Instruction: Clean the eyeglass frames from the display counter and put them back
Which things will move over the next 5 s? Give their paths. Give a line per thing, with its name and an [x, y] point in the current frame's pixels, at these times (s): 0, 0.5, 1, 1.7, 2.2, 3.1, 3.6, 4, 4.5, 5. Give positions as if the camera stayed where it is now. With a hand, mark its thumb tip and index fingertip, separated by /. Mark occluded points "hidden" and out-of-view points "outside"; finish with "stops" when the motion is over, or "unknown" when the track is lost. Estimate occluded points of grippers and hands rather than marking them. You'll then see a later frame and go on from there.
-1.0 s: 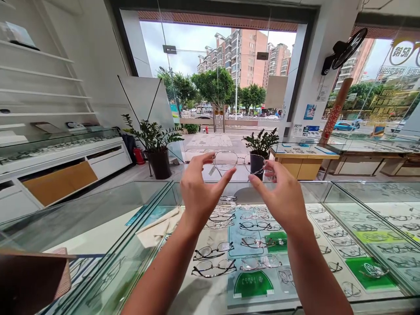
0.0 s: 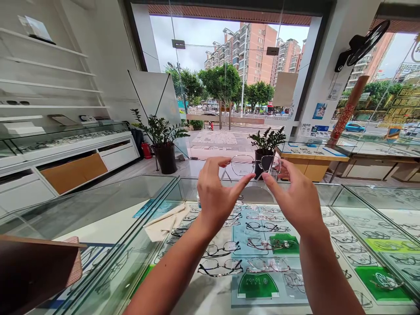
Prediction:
left hand: [254, 175]/[232, 162] [256, 177]/[234, 164] [252, 172]/[234, 160] [251, 173]/[236, 157] [249, 171]/[234, 157] [251, 174]/[236, 156] [245, 168]/[232, 155] [243, 172]/[222, 156] [242, 167]/[229, 153] [244, 169]/[231, 153]
right hand: [265, 174]/[276, 161] [265, 175]/[274, 165] [265, 172]/[280, 162] [264, 173]/[278, 161] [265, 170]/[277, 157] [261, 174]/[266, 165] [262, 169]/[274, 156] [283, 163]/[275, 154] [280, 161]/[275, 161] [279, 162]/[273, 161]

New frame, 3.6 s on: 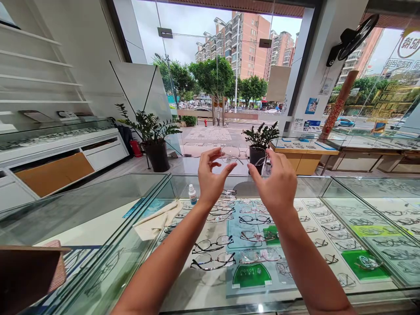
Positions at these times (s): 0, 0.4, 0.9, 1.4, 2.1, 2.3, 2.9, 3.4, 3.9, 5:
thin metal-rimmed eyeglasses: [243, 157] [240, 155] [242, 157] [242, 156] [238, 168] [239, 170] [229, 185] [224, 207] [223, 206] [227, 197]
left hand: [235, 163]/[222, 150] [232, 166]/[211, 151] [232, 162]/[218, 148] [234, 164]/[220, 148] [236, 176]/[236, 153] [236, 177]/[236, 152] [225, 192]/[223, 193] [228, 215]/[226, 217] [215, 223]/[215, 224] [219, 218]/[219, 216]
right hand: [252, 163]/[264, 149] [272, 156]/[264, 147] [269, 154]/[265, 155] [268, 155]/[263, 154] [245, 172]/[245, 175] [243, 174]/[243, 178] [234, 191]/[234, 193] [231, 225]/[225, 218] [257, 203]/[269, 218] [252, 205]/[265, 219]

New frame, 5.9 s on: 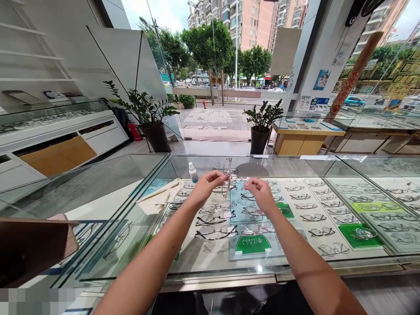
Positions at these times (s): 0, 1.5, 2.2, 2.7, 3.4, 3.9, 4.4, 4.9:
left hand: [227, 177]/[226, 180] [221, 173]/[221, 177] [217, 169]/[216, 171] [214, 167]/[213, 169] [230, 180]/[232, 179] [195, 167]/[180, 158] [198, 174]/[194, 171] [185, 157]/[201, 177]
right hand: [245, 181]/[249, 190] [242, 175]/[239, 169] [240, 177]/[236, 176] [241, 175]/[238, 177] [229, 181]/[225, 179] [231, 180]/[226, 181] stops

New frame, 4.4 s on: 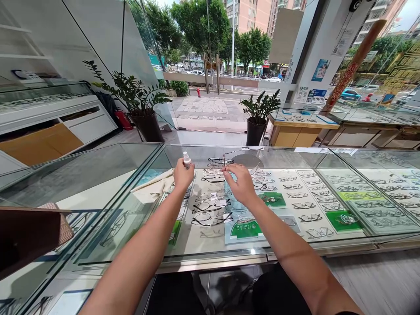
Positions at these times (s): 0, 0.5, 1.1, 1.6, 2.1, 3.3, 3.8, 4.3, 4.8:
beige cleaning cloth: [151, 188] [151, 188] [151, 188] [151, 188] [151, 188] [151, 188] [142, 192] [147, 148] [189, 178]
small spray bottle with white cap: [187, 162] [187, 164] [202, 168] [212, 176] [202, 165] [183, 161] stops
left hand: [193, 164]/[188, 161] [179, 146]/[196, 166] [215, 165]/[212, 172] [226, 177]/[220, 178] [212, 164]/[209, 168] [191, 164]/[177, 151] [184, 179]/[171, 173] [145, 149]/[150, 143] [199, 157]/[200, 152]
right hand: [225, 171]/[220, 174] [227, 170]/[222, 173] [218, 176]/[216, 184] [228, 167]/[224, 174] [221, 176]/[219, 183] [225, 173]/[224, 181] stops

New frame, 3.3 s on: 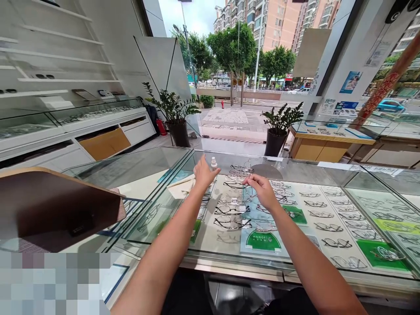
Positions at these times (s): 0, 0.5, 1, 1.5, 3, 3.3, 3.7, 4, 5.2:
beige cleaning cloth: [181, 186] [178, 188] [189, 151] [224, 178] [234, 172] [235, 172] [240, 180] [242, 190] [246, 171]
left hand: [217, 168]/[207, 155] [209, 181]/[199, 175] [185, 152]/[189, 147] [229, 162]/[228, 158] [222, 160]/[228, 161] [224, 158]/[231, 161] [242, 179]/[234, 176] [244, 181]/[241, 183] [246, 169]/[239, 167]
right hand: [249, 179]/[247, 186] [249, 178]/[247, 185] [250, 177]/[248, 185] [252, 176]/[249, 184] [257, 174]/[252, 178] [256, 173]/[252, 178] [255, 175]/[249, 179] [248, 180]/[243, 185] [245, 180]/[240, 187]

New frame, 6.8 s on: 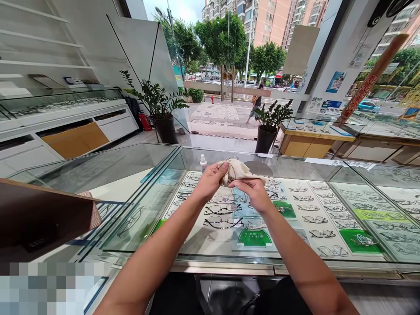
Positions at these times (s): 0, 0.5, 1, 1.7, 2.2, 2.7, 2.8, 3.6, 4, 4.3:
thin wire eyeglasses with dark temple tips: [232, 178] [233, 179] [234, 179] [246, 175] stops
beige cleaning cloth: [238, 172] [236, 176] [236, 177] [244, 189] [241, 187] [240, 185] [239, 186] stops
left hand: [231, 165]/[236, 171] [232, 164]/[234, 175] [232, 164]/[237, 170] [244, 176]/[251, 185] [245, 175]/[244, 185] [252, 191]/[248, 184] [252, 189]/[248, 183] [243, 175]/[240, 186] [245, 179]/[241, 186] [245, 181]/[243, 185]
right hand: [235, 182]/[230, 186] [233, 183]/[228, 188] [234, 182]/[230, 188] [248, 170]/[243, 173] [247, 173]/[247, 174] [247, 173]/[247, 175] [247, 172]/[247, 174] stops

